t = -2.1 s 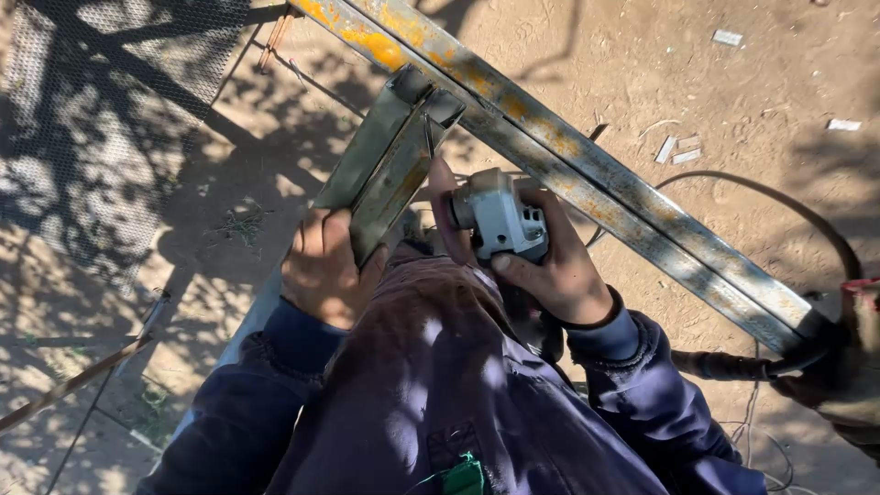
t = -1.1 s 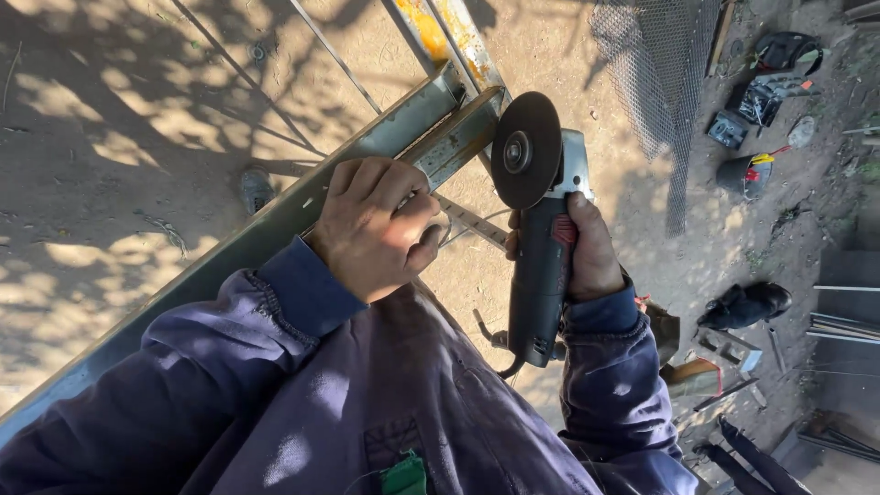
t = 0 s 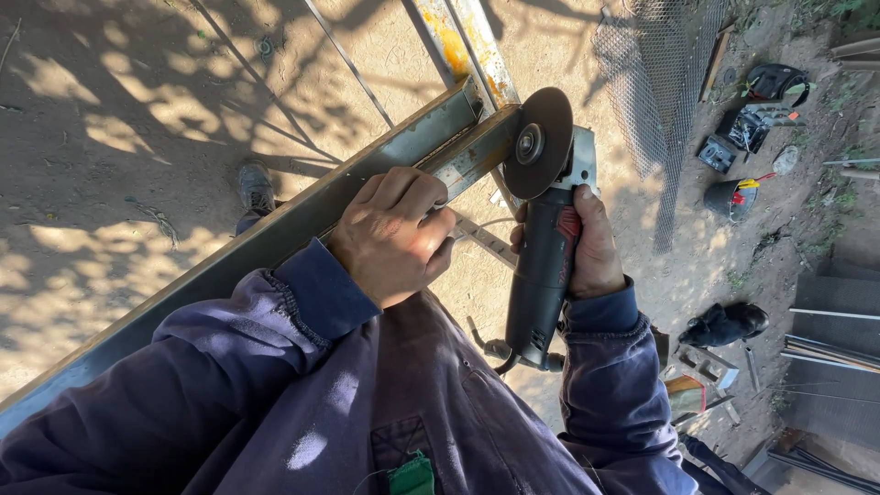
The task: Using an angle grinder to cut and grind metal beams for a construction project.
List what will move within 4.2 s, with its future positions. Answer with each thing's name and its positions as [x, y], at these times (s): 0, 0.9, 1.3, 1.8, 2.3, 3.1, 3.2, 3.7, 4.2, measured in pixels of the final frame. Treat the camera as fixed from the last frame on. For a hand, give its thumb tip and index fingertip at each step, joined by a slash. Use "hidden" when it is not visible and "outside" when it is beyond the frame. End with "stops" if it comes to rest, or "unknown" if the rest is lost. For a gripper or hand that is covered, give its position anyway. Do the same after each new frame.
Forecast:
left hand: [443, 222]/[438, 227] [350, 235]/[362, 216] [419, 276]/[374, 221] [399, 242]/[365, 216] [435, 237]/[394, 185] [417, 235]/[385, 187] [416, 236]/[385, 191] [414, 232]/[382, 192] [411, 229]/[381, 192]
right hand: [580, 192]/[525, 202] [617, 238]/[561, 238] [616, 249]/[573, 247] [628, 238]/[589, 235] [621, 193]/[584, 191] [623, 189]/[574, 193] [623, 188]/[570, 187] [620, 188]/[568, 187] [615, 184]/[570, 190]

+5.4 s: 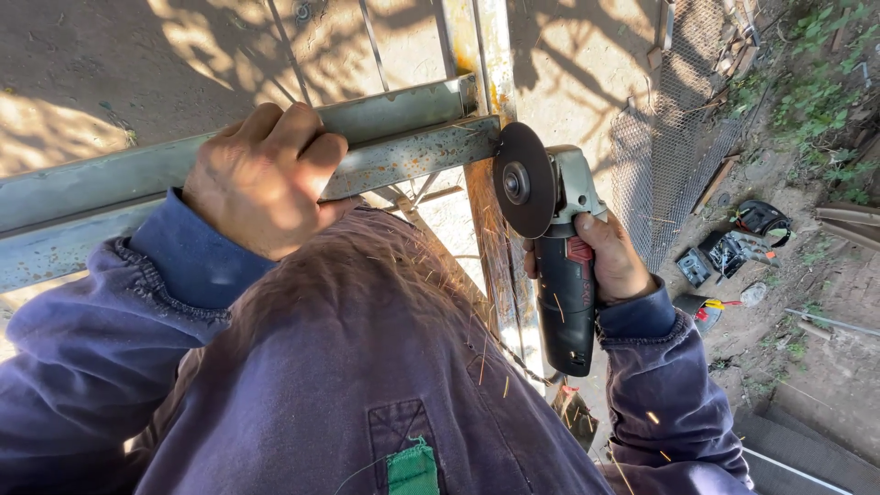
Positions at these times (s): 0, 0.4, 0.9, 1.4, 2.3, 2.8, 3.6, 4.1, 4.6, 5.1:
left hand: [354, 209]/[320, 149] [345, 212]/[321, 153] [349, 210]/[314, 158] [343, 209]/[318, 162] [337, 203]/[325, 154] [350, 194]/[361, 134] [343, 192]/[356, 133] [343, 187]/[357, 132] [346, 193]/[350, 129] [341, 210]/[346, 145]
right hand: [582, 222]/[535, 220] [571, 213]/[527, 217] [575, 209]/[531, 206] [581, 209]/[534, 211] [596, 220]/[548, 216] [500, 281]/[569, 223] [483, 261]/[547, 201] [486, 265]/[543, 204] [521, 272]/[602, 230] [492, 268]/[551, 210]

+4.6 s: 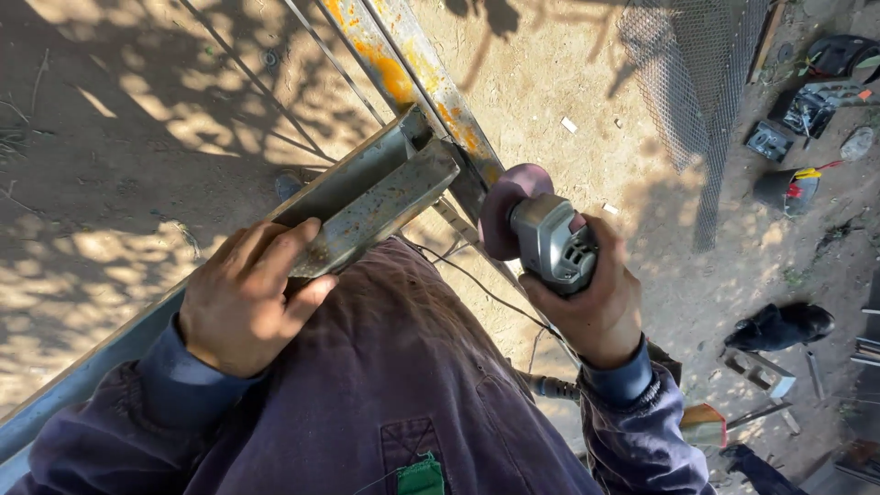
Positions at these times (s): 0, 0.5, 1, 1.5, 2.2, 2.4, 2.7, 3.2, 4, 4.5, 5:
left hand: [332, 285]/[316, 226] [339, 290]/[320, 237] [333, 291]/[313, 241] [343, 278]/[317, 238] [373, 284]/[329, 244] [367, 283]/[326, 249] [363, 284]/[320, 253] [369, 279]/[331, 248] [372, 278]/[332, 248] [361, 268]/[325, 231] [381, 286]/[351, 238]
right hand: [523, 283]/[588, 220] [489, 296]/[523, 229] [483, 282]/[512, 202] [534, 257]/[589, 188] [553, 291]/[572, 218] [532, 297]/[548, 226] [515, 309]/[530, 228] [508, 299]/[520, 222] [505, 315]/[515, 239] [523, 285]/[541, 227] [546, 291]/[547, 245]

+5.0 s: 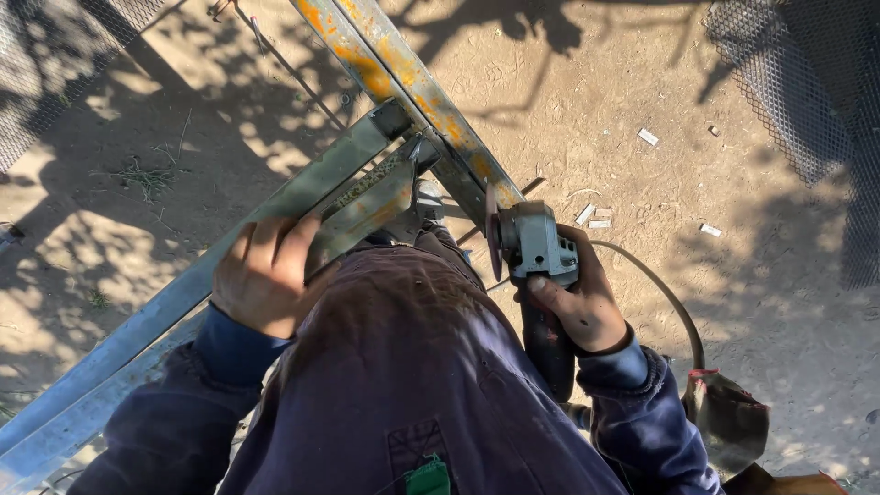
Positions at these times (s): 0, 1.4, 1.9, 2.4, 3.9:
left hand: [346, 262]/[316, 213] [361, 242]/[301, 211] unknown
right hand: [532, 280]/[543, 233] [516, 155]/[515, 180] [493, 188]/[473, 198] [483, 175]/[489, 197] [586, 162]/[540, 198]

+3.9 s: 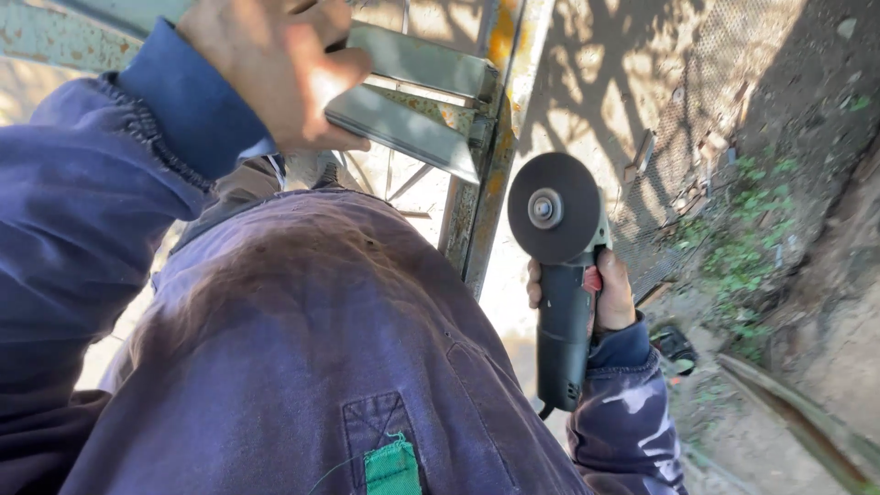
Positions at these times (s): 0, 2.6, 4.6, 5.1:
right hand: [608, 253]/[535, 245] [498, 236]/[426, 209] [525, 142]/[483, 151] [537, 158]/[492, 160]

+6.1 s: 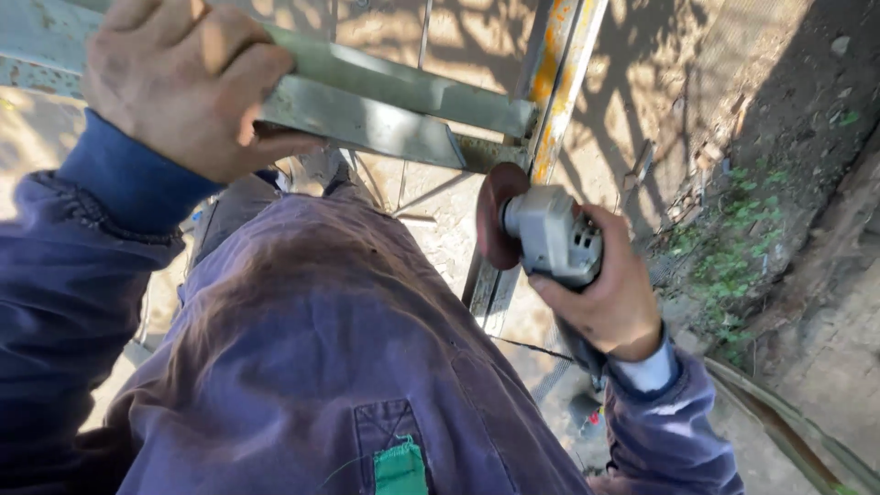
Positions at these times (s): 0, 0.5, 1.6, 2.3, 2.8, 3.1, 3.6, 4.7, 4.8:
left hand: [340, 130]/[272, 69] [335, 142]/[279, 56] [332, 128]/[269, 63] [317, 135]/[285, 62] [366, 135]/[344, 72] [399, 151]/[423, 112] [439, 162]/[461, 134] [398, 129]/[453, 137] [396, 133]/[449, 143]
right hand: [536, 279]/[584, 208] [519, 286]/[562, 211] [578, 207]/[528, 170] [595, 223]/[544, 168] [627, 260]/[556, 250] [606, 300]/[536, 271] [526, 341]/[504, 309] [574, 278]/[500, 252] [570, 284]/[498, 257]

